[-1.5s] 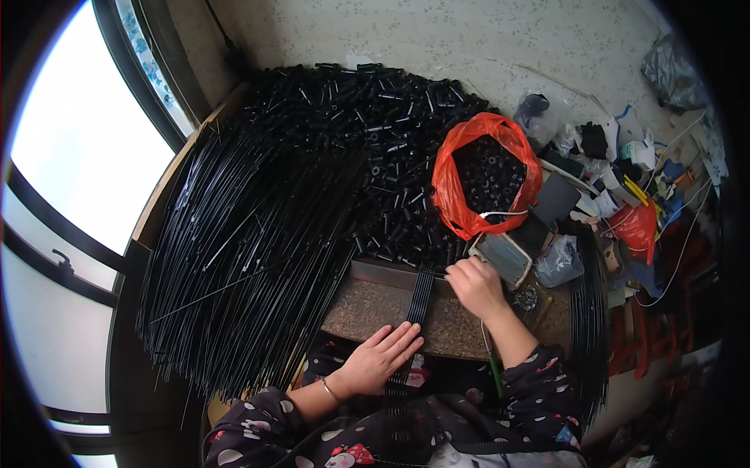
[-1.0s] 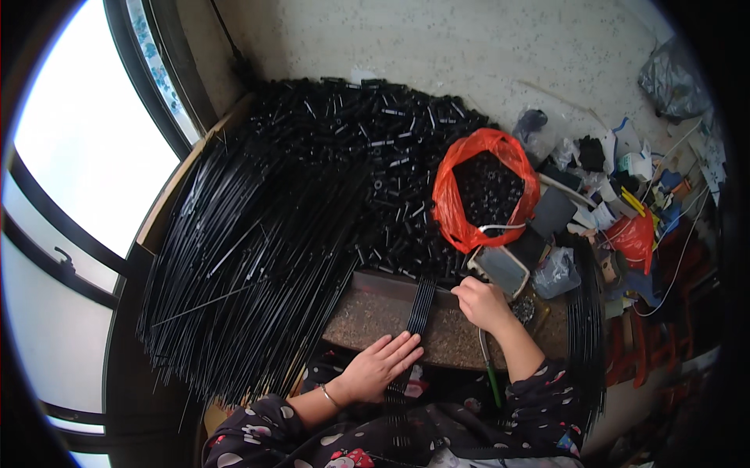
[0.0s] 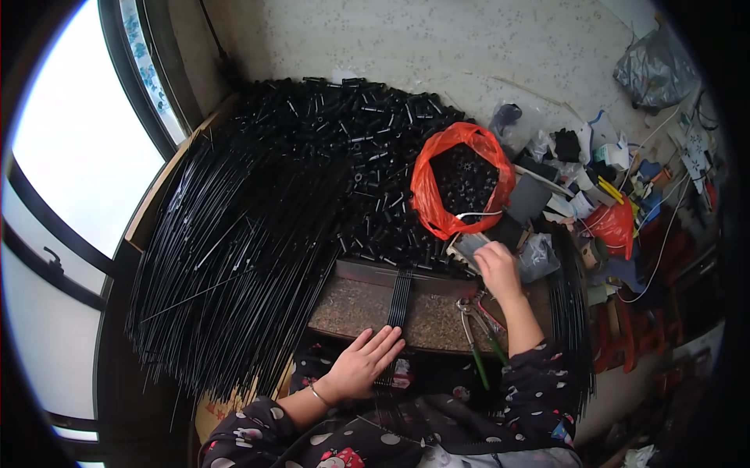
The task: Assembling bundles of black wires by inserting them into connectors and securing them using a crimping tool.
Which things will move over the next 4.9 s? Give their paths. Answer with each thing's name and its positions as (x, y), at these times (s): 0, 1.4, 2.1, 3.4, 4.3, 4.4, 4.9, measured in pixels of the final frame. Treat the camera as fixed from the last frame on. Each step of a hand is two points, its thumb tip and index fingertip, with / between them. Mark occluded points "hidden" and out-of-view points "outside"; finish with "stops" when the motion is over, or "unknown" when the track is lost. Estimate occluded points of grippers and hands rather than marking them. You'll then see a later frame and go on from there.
bundle of black rods: (394, 342) (392, 342) (393, 342) (398, 387) (483, 326) (492, 339) (419, 363)
left hand: (385, 379)/(401, 339) (379, 381)/(402, 341) (378, 378)/(402, 341) (399, 385)/(412, 343) (450, 395)/(472, 370) (459, 413)/(465, 371) (439, 333)/(458, 307)
right hand: (474, 259)/(475, 257) (440, 283)/(435, 278) (437, 276)/(431, 273) (466, 430)/(444, 428) (559, 285)/(537, 274) (514, 318)/(493, 307) (431, 337)/(419, 327)

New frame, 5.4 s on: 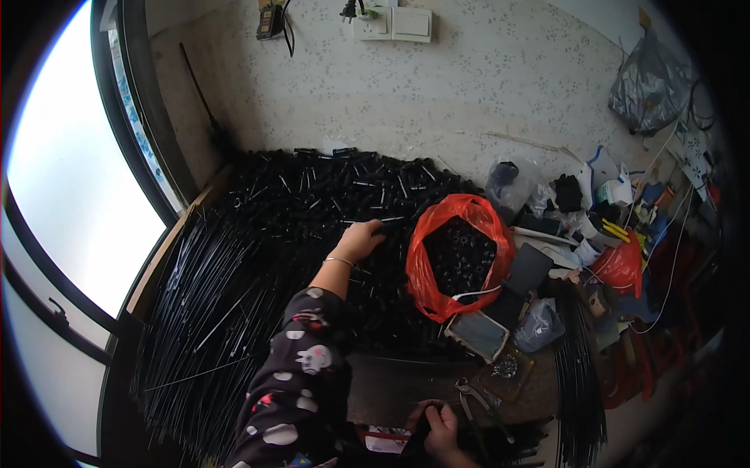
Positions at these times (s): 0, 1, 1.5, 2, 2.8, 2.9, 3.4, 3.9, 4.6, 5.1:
bundle of black rods: (416, 442) (412, 464) outside outside stops
black plastic sleeve connector: hidden (390, 389) (364, 397) (357, 426) (350, 429) (352, 426) (350, 425) (350, 427) (364, 432) (365, 433)
left hand: (378, 237)/(378, 227) (387, 387)/(385, 377) (393, 399)/(391, 396) (386, 439)/(392, 425) (383, 442)/(383, 431) (383, 441)/(383, 429) (383, 440)/(384, 428) (381, 440)/(384, 427) (389, 441)/(385, 429) (392, 444)/(391, 434)
right hand: (429, 406)/(421, 404) (428, 424)/(425, 419) (413, 435)/(412, 430) (409, 441)/(417, 432) unknown

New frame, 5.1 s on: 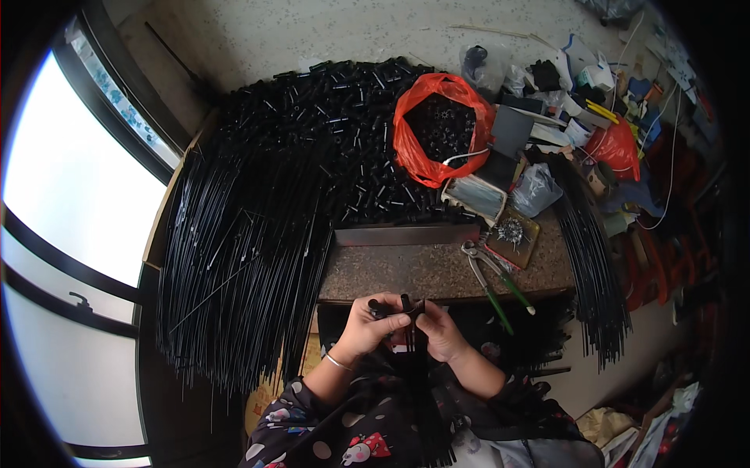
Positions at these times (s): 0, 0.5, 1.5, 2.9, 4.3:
black plastic sleeve connector: (379, 309) (375, 306) (364, 308) (406, 283) (405, 297)
left hand: (407, 318)/(405, 307) (401, 308)/(400, 300) (390, 320)/(389, 311) (411, 302)/(414, 280) (404, 315)/(405, 303)
right hand: (419, 313)/(412, 312) (411, 313)/(403, 313) (405, 319)/(392, 320) (416, 321)/(415, 323) (415, 332)/(409, 328)

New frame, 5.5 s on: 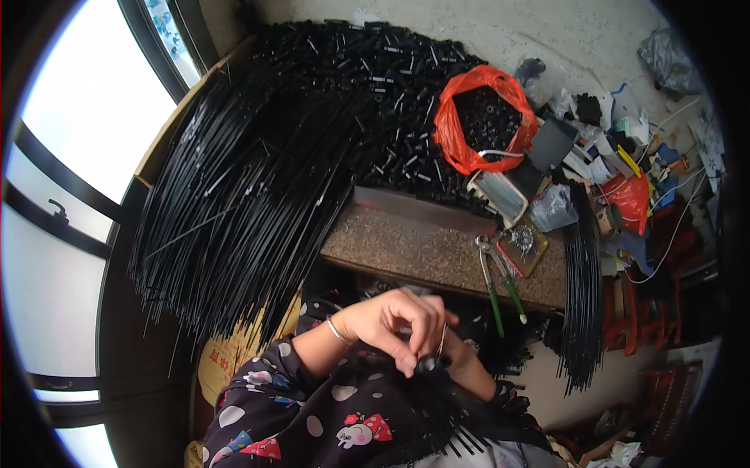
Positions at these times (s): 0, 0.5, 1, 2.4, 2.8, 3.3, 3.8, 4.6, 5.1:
bundle of black rods: (443, 404) (412, 289) (393, 300) (380, 284) (383, 280) (390, 284) (385, 279) (393, 286) (419, 285)
black plastic sleeve connector: (430, 366) (438, 272) (414, 312) (404, 276) (406, 271) (406, 265) (391, 270) (395, 276) (424, 290)
thin metal binding wire: (442, 342) (441, 305) (427, 324) (417, 298) (417, 297) (416, 295) (407, 291) (425, 304) (440, 314)
left hand: (417, 364)/(410, 348) (435, 304)/(433, 275) (406, 338)/(416, 316) (402, 306)/(409, 279) (401, 302)/(408, 275) (408, 319)/(415, 277) (409, 302)/(409, 288) (412, 313)/(412, 299) (444, 300)/(442, 288)
right hand: (427, 364)/(415, 350) (426, 302)/(433, 290) (413, 336)/(421, 315) (402, 303)/(411, 285) (406, 298)/(411, 283) (398, 300)/(412, 289) (402, 296)/(422, 289) (406, 300)/(421, 291) (456, 323)/(463, 310)

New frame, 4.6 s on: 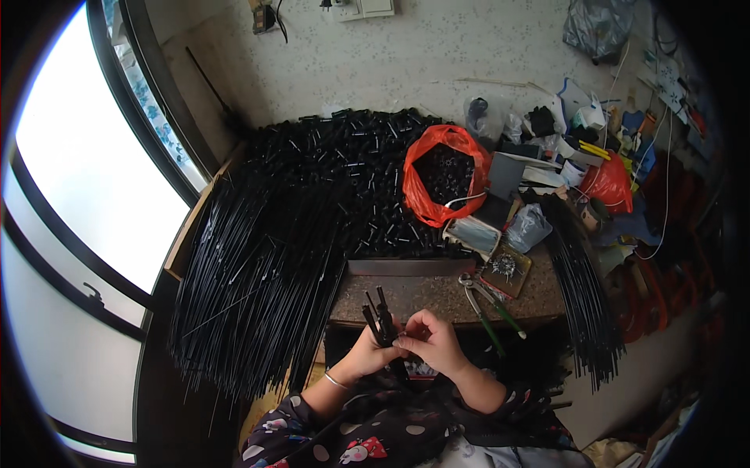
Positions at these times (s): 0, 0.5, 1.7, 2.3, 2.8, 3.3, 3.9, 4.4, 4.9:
bundle of black rods: (386, 331) (390, 320) (354, 294) (346, 288) (331, 291) (369, 294) (351, 292) (325, 298) (327, 302)
green-handled crimping pliers: (486, 308) (486, 308) (419, 361) (428, 335) (423, 337) (416, 355) (420, 338) (430, 320) (412, 362)
black plastic sleeve connector: (386, 323) (395, 323) (361, 293) (353, 292) (338, 293) (374, 293) (360, 296) (339, 301) (341, 304)
thin metal binding wire: (406, 336) (413, 340) (389, 324) (377, 311) (371, 315) hidden hidden (365, 321) hidden
left hand: (407, 350)/(404, 338) (413, 328)/(408, 319) (393, 367)/(397, 294) (396, 350)/(380, 289) (392, 351)/(380, 295) (405, 327)/(393, 303) (394, 315)/(381, 285) (354, 337)/(361, 311) (360, 338)/(359, 303)
right hand: (398, 340)/(410, 330) (431, 345)/(428, 331) (441, 404)/(428, 395) (457, 355)/(455, 324) (449, 355)/(452, 326) (417, 394)/(411, 384) (433, 369)/(435, 351) (477, 348)/(478, 340) (460, 383)/(445, 382)

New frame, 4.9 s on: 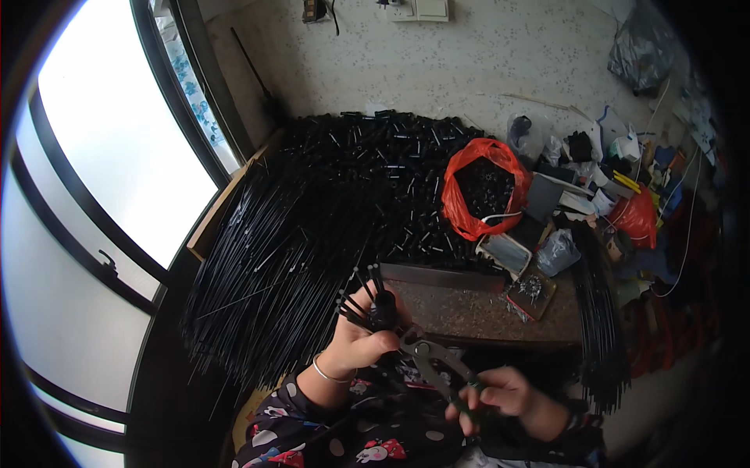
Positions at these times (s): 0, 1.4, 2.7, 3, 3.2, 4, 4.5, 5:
bundle of black rods: (369, 307) (394, 296) (408, 292) (417, 295) (418, 302) (453, 330) (388, 318) (386, 304)
green-handled crimping pliers: (443, 374) (454, 362) (508, 286) (504, 290) (527, 281) (541, 305) (514, 289) (450, 370)
black plastic sleeve connector: (383, 310) (410, 299) (419, 300) (426, 301) (426, 309) (466, 329) (404, 324) (394, 310)
left hand: (400, 346)/(399, 311) (429, 364)/(421, 301) (459, 325)/(446, 294) (460, 326)/(449, 299) (457, 333)/(448, 308) (489, 368)/(478, 310) (441, 353)/(442, 294) (432, 350)/(426, 312)
right hand: (482, 398)/(467, 396) (454, 387)/(446, 380) (531, 296)/(530, 291) (531, 297)/(528, 293) (536, 295)/(538, 283) (472, 353)/(483, 337) (477, 353)/(480, 347) (456, 396)/(438, 371)

